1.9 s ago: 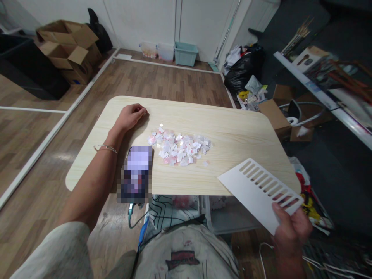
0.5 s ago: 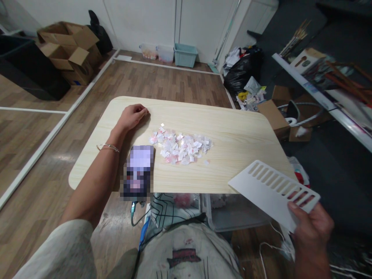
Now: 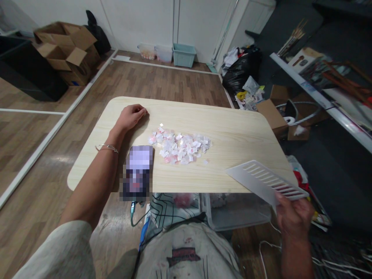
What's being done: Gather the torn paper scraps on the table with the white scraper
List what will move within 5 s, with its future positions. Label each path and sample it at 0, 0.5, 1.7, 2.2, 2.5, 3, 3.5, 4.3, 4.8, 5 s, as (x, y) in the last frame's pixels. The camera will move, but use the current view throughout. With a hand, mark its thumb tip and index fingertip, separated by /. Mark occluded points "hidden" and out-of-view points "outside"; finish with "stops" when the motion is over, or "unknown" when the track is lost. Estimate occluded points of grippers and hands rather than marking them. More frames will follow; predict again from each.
white slotted plastic scraper: (266, 182) (263, 209) (242, 178) (240, 185) (252, 185) (247, 183) (226, 177) (219, 180) (219, 177) (214, 178)
small pink paper scrap: (206, 162) (206, 162) (205, 163) (197, 172) (207, 169) (205, 168) (192, 167) (184, 169) (183, 170) (177, 174)
right hand: (271, 188)/(278, 188) (280, 208)/(270, 204) (252, 181)/(244, 178) (250, 185)/(242, 183) (260, 188)/(252, 183) (257, 190)/(249, 182) (234, 183)/(231, 182) (229, 179)/(227, 180) (228, 178)/(225, 180) (224, 178)/(220, 180)

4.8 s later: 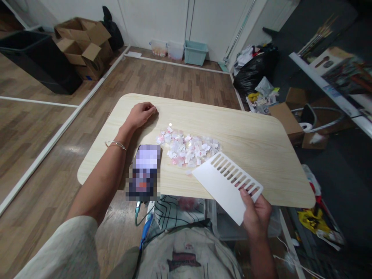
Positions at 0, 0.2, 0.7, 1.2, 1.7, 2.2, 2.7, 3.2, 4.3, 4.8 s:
white slotted plastic scraper: (228, 184) (222, 185) (215, 185) (208, 182) (213, 186) (230, 184) (222, 188) (226, 187) (250, 197) (289, 211)
small pink paper scrap: (189, 172) (183, 175) (176, 178) (180, 176) (185, 175) (189, 173) (185, 180) (184, 185) (183, 182) (183, 182)
right hand: (239, 186)/(234, 187) (234, 186)/(229, 187) (227, 187)/(221, 187) (220, 185)/(216, 187) (227, 188)/(222, 188) (240, 186)/(237, 185) (235, 191)/(230, 189) (239, 187)/(234, 187) (262, 198)/(260, 197) (303, 211)/(303, 208)

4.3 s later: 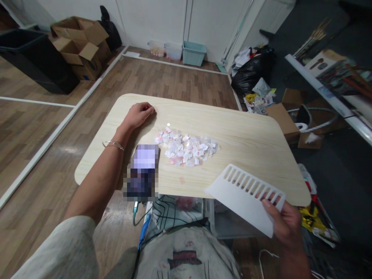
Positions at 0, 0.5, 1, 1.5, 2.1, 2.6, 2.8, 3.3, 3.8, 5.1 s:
white slotted plastic scraper: (247, 196) (284, 208) (252, 181) (219, 180) (216, 176) (215, 180) (214, 178) (214, 184) (237, 174) (229, 182)
right hand: (259, 197)/(256, 195) (298, 209)/(298, 206) (264, 181)/(261, 181) (229, 178)/(225, 182) (226, 178)/(221, 180) (228, 177)/(220, 182) (224, 175)/(218, 178) (225, 178)/(221, 184) (245, 176)/(243, 177) (243, 178)/(237, 181)

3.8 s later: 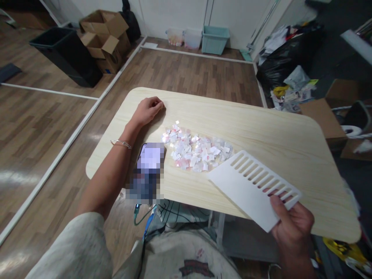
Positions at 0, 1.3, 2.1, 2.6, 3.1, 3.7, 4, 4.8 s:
white slotted plastic scraper: (255, 188) (243, 197) (245, 198) (244, 201) (244, 199) stops
left hand: (162, 105)/(161, 109) (163, 103)/(162, 106) (182, 254)/(185, 262) (179, 229)/(186, 220) (177, 228)/(186, 224) (180, 244)/(189, 236) (175, 224)/(190, 210) (179, 224)/(182, 218)
right hand: (265, 193)/(262, 191) (263, 197)/(254, 197) (262, 197)/(256, 195) (262, 201)/(256, 198) (260, 198)/(256, 196) stops

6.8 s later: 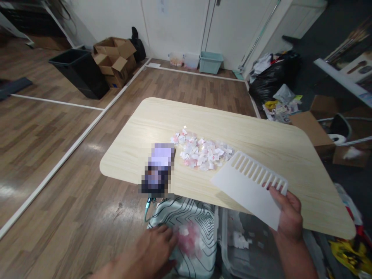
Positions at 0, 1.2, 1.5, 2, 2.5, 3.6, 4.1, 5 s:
white slotted plastic scraper: (251, 187) (254, 177) (241, 167) (256, 174) (271, 187) (266, 192) (268, 191) (265, 194)
right hand: (265, 184)/(268, 186) (267, 175)/(266, 178) (256, 167)/(254, 171) (269, 172)/(268, 179) (287, 189)/(287, 199) (286, 192)/(288, 201) (287, 190)/(289, 198) (287, 197)/(285, 205)

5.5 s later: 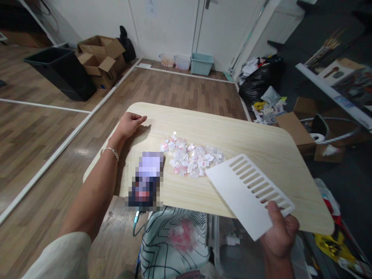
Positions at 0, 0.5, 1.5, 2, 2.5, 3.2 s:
white slotted plastic scraper: (249, 193) (229, 191) (239, 191) (249, 202) (247, 203) (243, 203)
right hand: (264, 196)/(262, 203) (242, 193)/(239, 202) (250, 197)/(246, 205) (262, 204)/(257, 208) unknown

